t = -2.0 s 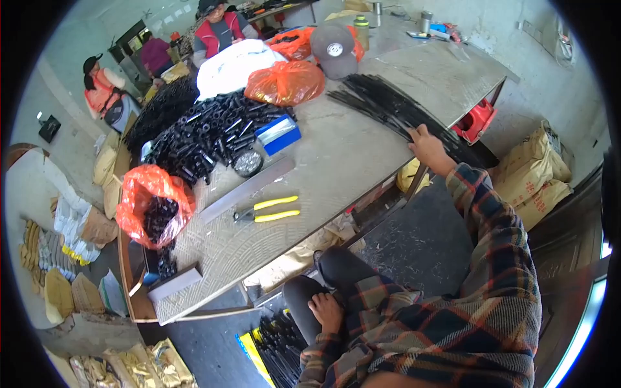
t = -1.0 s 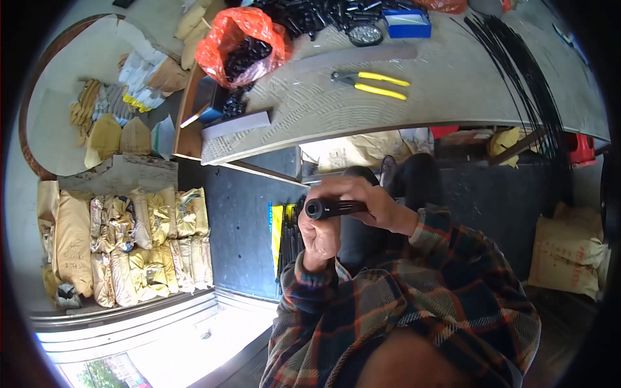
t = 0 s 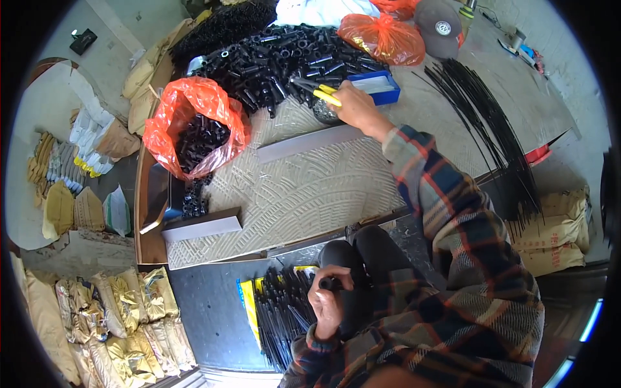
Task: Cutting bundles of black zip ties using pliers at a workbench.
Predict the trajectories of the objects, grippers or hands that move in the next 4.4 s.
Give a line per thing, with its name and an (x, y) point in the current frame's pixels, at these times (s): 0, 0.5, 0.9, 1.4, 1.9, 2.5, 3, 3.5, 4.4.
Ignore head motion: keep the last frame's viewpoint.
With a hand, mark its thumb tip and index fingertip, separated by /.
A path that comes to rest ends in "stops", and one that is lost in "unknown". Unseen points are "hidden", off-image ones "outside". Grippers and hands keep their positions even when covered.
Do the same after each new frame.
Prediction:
yellow-handled pliers: (318, 91) (311, 100) (312, 96) (335, 136) (377, 275) (391, 276) (383, 281) (365, 296) (379, 296)
black rib bundle with plastic cap: (332, 284) (326, 285) (325, 285) (323, 292) (352, 305) (352, 318) (339, 321) (328, 315) (341, 311)
left hand: (319, 296)/(343, 274) (315, 297)/(337, 272) (315, 296)/(335, 269) (304, 300)/(325, 273) (330, 320)/(359, 287) (339, 334)/(361, 298) (337, 339)/(345, 299) (320, 333)/(335, 296) (332, 325)/(352, 284)
right hand: (331, 108)/(335, 101) (332, 109)/(326, 100) (331, 107)/(326, 99) (334, 163)/(334, 157) (365, 304)/(367, 289) (363, 317)/(365, 313) (349, 324)/(351, 317) (400, 276)/(388, 272) (413, 282)/(405, 274)

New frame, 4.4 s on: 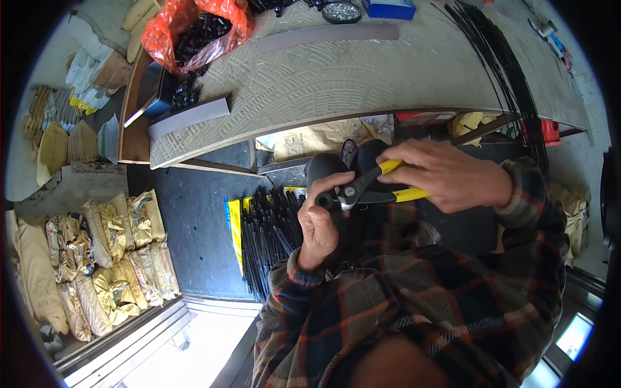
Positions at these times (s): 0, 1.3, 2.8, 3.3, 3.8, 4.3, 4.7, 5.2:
yellow-handled pliers: (374, 186) (441, 58) (435, 64) stops
black rib bundle with plastic cap: (326, 201) (206, 283) hidden hidden hidden hidden hidden hidden
bundle of thin black ribs: hidden hidden (545, 24) outside (353, 10) (315, 27) (334, 46) (294, 85)
left hand: (313, 211)/(342, 175) (186, 303)/(158, 299) (340, 196)/(338, 186) (439, 142)/(442, 110) outside (351, 55)/outside (351, 65)/(332, 41) (288, 84)/(277, 49)
right hand: (413, 184)/(405, 171) (461, 77)/(462, 55) unknown

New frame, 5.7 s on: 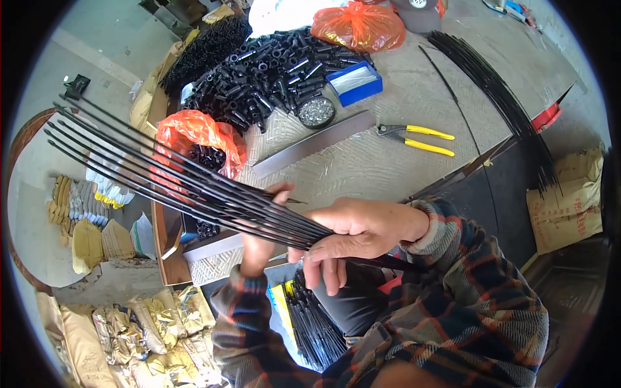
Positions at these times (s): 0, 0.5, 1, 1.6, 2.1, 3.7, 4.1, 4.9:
bundle of thin black ribs: (262, 215) (280, 198) (319, 186) (320, 197) (325, 210) (326, 213) (327, 212) (327, 207)
left hand: (284, 197)/(284, 188) (263, 164)/(267, 129) (350, 239)/(342, 198) (346, 237)/(338, 200) (345, 231)/(330, 189) (342, 228)/(323, 189) (326, 221)/(323, 188) (344, 228)/(326, 185)
right hand: (316, 252)/(297, 256) (334, 245)/(328, 245) (360, 235)/(356, 222) (354, 73)/(353, 72) (326, 100)/(327, 100) (314, 127)/(306, 130) (310, 126)/(310, 127) (350, 73)/(348, 69)

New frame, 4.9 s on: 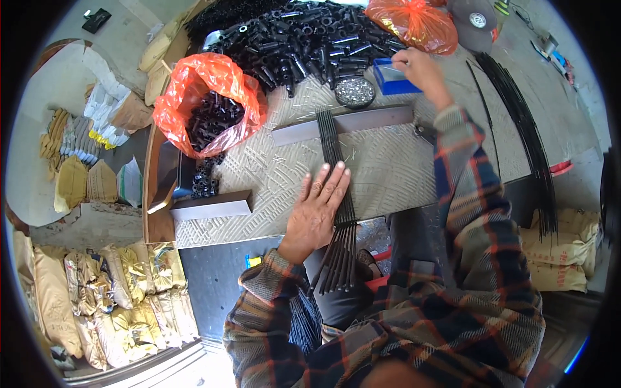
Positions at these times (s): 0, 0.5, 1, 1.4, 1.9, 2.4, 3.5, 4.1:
bundle of thin black ribs: (342, 194) (341, 204) (345, 210) (336, 211) (342, 211) (345, 212) (340, 196) (360, 219)
thin metal wire: hidden hidden (339, 116) (325, 122) (329, 119) (330, 119) hidden hidden
thin metal wire: hidden hidden hidden hidden hidden hidden (386, 76) (395, 264)
left hand: (354, 220)/(346, 171) (362, 237)/(347, 185) (362, 237)/(349, 186) (357, 236)/(344, 187) (359, 240)/(345, 187) (362, 240)/(348, 187) (355, 222)/(349, 181) (370, 251)/(373, 202)
right hand: (393, 64)/(391, 59) (356, 96)/(353, 96) (355, 109)/(352, 110) (351, 111)/(344, 114) (346, 110)/(344, 113) (344, 111)/(345, 112) (398, 68)/(399, 69) (420, 249)/(421, 255)

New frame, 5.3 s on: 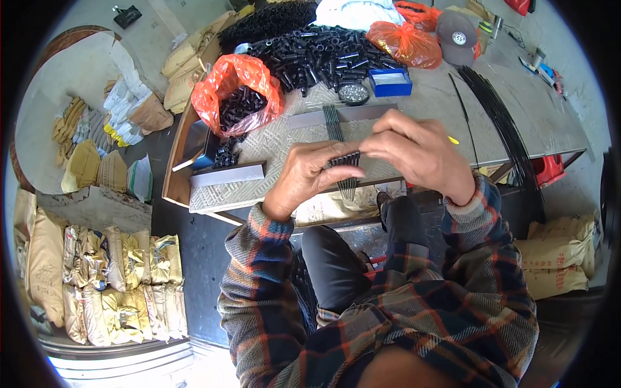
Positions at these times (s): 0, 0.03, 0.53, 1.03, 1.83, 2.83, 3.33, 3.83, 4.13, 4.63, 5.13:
bundle of thin black ribs: (343, 158) (342, 158) (342, 167) (422, 246) (360, 215) (356, 232) (350, 229) (346, 242) (356, 246) (377, 261) (384, 264)
slim black plastic tube: hidden hidden hidden hidden hidden hidden hidden (266, 98) (335, 143) (358, 203) (357, 214)
black plastic sleeve cap: hidden hidden hidden hidden hidden (309, 89) (256, 87) (310, 110) (356, 135) (376, 183) (375, 193)
thin metal wire: hidden hidden hidden hidden hidden hidden hidden hidden hidden (370, 217) (381, 225)
thin metal wire: hidden hidden hidden hidden hidden hidden hidden hidden hidden (374, 221) (383, 229)
left hand: (358, 175)/(358, 148) (358, 175)/(358, 148) (354, 202)/(360, 161) (375, 233)/(370, 210) (364, 258)/(367, 239) (353, 213)/(362, 217) (350, 211)/(359, 217) (342, 218)/(353, 222) (332, 218)/(350, 219) (362, 235)/(361, 230) (373, 243)/(359, 227)
right hand: (376, 156)/(373, 146) (373, 159)/(370, 148) (365, 200)/(361, 192) (540, 293)/(544, 287) (364, 270)/(363, 263) (313, 92)/(304, 91) (254, 95)/(260, 89) (263, 104)/(265, 96) (338, 148)/(331, 143) (358, 199)/(349, 196) (357, 213)/(351, 208)

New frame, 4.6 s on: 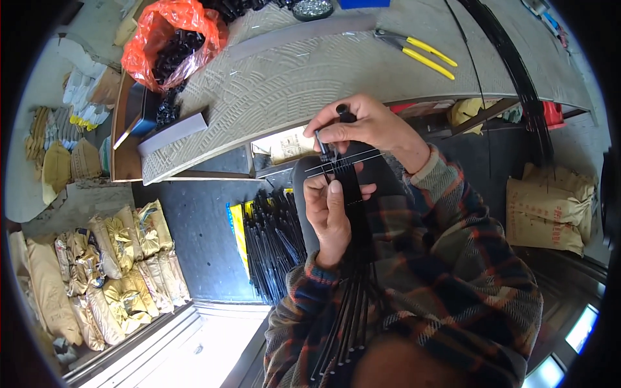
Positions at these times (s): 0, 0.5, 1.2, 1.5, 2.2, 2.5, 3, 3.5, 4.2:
slim black plastic tube: (321, 144) (322, 160) (313, 164) (303, 169) (302, 178) (294, 182) (292, 184) (306, 176) (327, 179)
black plastic sleeve cap: (345, 114) (344, 129) (376, 150) (381, 163) (360, 182) (353, 199) (348, 196) (358, 183) (310, 147)
thin metal wire: (342, 160) (357, 171) (347, 161) (336, 163) (334, 170) (331, 178) (323, 180) (328, 174) hidden
thin metal wire: (347, 165) (361, 176) (351, 165) (338, 171) (340, 174) (336, 182) (327, 182) (331, 177) hidden
left hand: (333, 184)/(332, 177) (347, 196)/(326, 176) (333, 188)/(313, 168) (326, 192)/(307, 178) (313, 203)/(297, 187) (308, 203)/(296, 189) (300, 204)/(302, 191) (313, 198)/(311, 176) (328, 190)/(320, 182)
right hand: (321, 139)/(309, 134) (320, 160)/(312, 152) (356, 139)/(343, 133) (350, 162)/(337, 159) (329, 203)/(328, 195) (323, 207)/(322, 193) (320, 208)/(316, 196) (332, 196)/(330, 180) (303, 168)/(289, 132)

